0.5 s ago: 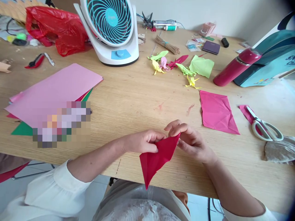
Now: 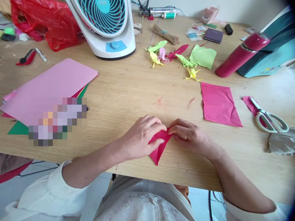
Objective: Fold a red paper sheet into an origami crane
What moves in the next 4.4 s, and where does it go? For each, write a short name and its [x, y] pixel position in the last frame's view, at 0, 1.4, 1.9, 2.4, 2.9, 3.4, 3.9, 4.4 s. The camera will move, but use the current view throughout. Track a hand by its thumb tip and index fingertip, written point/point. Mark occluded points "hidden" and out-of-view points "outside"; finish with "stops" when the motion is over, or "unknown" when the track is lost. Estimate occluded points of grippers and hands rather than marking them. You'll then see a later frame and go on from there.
red origami paper being folded: [159, 144] [159, 135] stops
left hand: [161, 139]/[166, 133] [162, 134]/[167, 129] [162, 133]/[162, 135] [162, 135]/[168, 132] [162, 136]/[165, 136] [162, 137]/[165, 136] [162, 135]/[164, 134] [162, 134]/[165, 134]
right hand: [175, 134]/[168, 136] [174, 131]/[173, 131] [171, 130]/[169, 127] [177, 133]/[171, 131] [179, 135]/[178, 139] [179, 136]/[177, 134] [180, 131]/[178, 133] [171, 132]/[170, 132]

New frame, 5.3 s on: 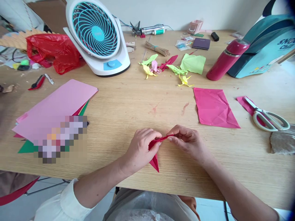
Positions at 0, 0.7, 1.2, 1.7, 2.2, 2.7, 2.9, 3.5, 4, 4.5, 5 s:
red origami paper being folded: [154, 145] [154, 146] [156, 144] [159, 153] [158, 143] [163, 149] [163, 148] [159, 146] [156, 150] [156, 148] [155, 151]
left hand: [159, 142]/[161, 142] [157, 136]/[157, 135] [157, 133]/[152, 132] [159, 143]/[161, 142] [162, 145]/[160, 144] [163, 145]/[166, 145] [163, 144]/[168, 143] [158, 138]/[164, 140] [156, 141]/[159, 145] [158, 143]/[159, 145] [158, 143]/[159, 145]
right hand: [169, 138]/[168, 139] [173, 134]/[170, 129] [162, 143]/[159, 141] [163, 145]/[158, 138] [162, 150]/[156, 132] [163, 142]/[154, 137] [162, 142]/[154, 137] [166, 141]/[164, 141] [164, 144]/[161, 144] [157, 148]/[162, 143] [161, 148]/[159, 145]

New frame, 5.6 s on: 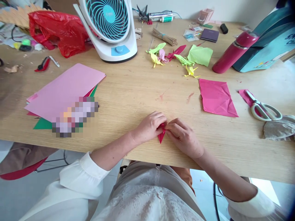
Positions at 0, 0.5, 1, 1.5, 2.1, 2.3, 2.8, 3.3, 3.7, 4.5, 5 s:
red origami paper being folded: [161, 133] [162, 132] [162, 132] [162, 131] [162, 130] [162, 131] [162, 128] [162, 126] [161, 125] [160, 121] [160, 121]
left hand: [163, 126]/[164, 128] [166, 129]/[166, 130] [165, 132]/[168, 132] [164, 132]/[167, 131] [162, 136]/[167, 130] [163, 136]/[168, 130] [162, 136]/[170, 129] [162, 138]/[169, 129] [160, 140]/[169, 129] [166, 160]/[170, 129] [166, 162]/[171, 130]
right hand: [168, 131]/[164, 131] [167, 133]/[165, 135] [166, 137]/[163, 140] [164, 140]/[163, 143] [174, 148]/[168, 146] stops

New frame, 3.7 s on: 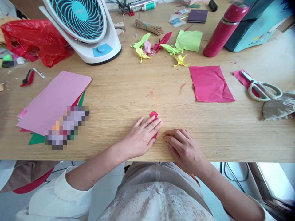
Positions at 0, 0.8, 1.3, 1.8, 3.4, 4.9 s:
red origami paper being folded: [154, 122] [152, 119] [152, 119] [154, 124] [159, 102] [167, 99]
left hand: [155, 137]/[163, 125] [163, 157]/[164, 125] [163, 159]/[165, 126] [159, 129]/[153, 112] [159, 115]/[155, 119] unknown
right hand: [169, 143]/[163, 142] [169, 143]/[164, 143] [169, 142]/[164, 142] [169, 127]/[165, 125] [156, 104]/[158, 110] [161, 103]/[161, 108]

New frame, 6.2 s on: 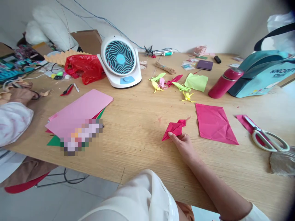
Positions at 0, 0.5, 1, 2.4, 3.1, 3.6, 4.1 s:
red origami paper being folded: [174, 129] [171, 131] [167, 133] [163, 135] [171, 131] stops

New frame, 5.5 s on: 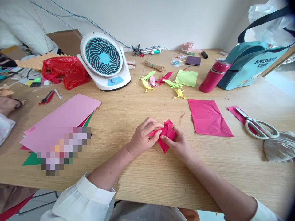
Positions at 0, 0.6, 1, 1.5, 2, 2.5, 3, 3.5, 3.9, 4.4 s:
red origami paper being folded: [166, 134] [163, 133] [162, 133] [169, 129] [166, 131] [161, 133] [161, 133] [165, 125] [164, 133] [162, 145]
left hand: [160, 131]/[165, 129] [159, 125]/[161, 124] [160, 127]/[160, 128] [161, 131]/[161, 127] [161, 131]/[161, 123] [154, 124]/[148, 130] [150, 126]/[155, 121] unknown
right hand: [161, 136]/[164, 130] [160, 136]/[162, 130] [161, 136]/[162, 132] [166, 131]/[165, 128] [163, 133]/[163, 131] [162, 134]/[162, 134] [164, 133]/[163, 136] [164, 134]/[164, 135] [168, 131]/[170, 124] [166, 140]/[167, 135]

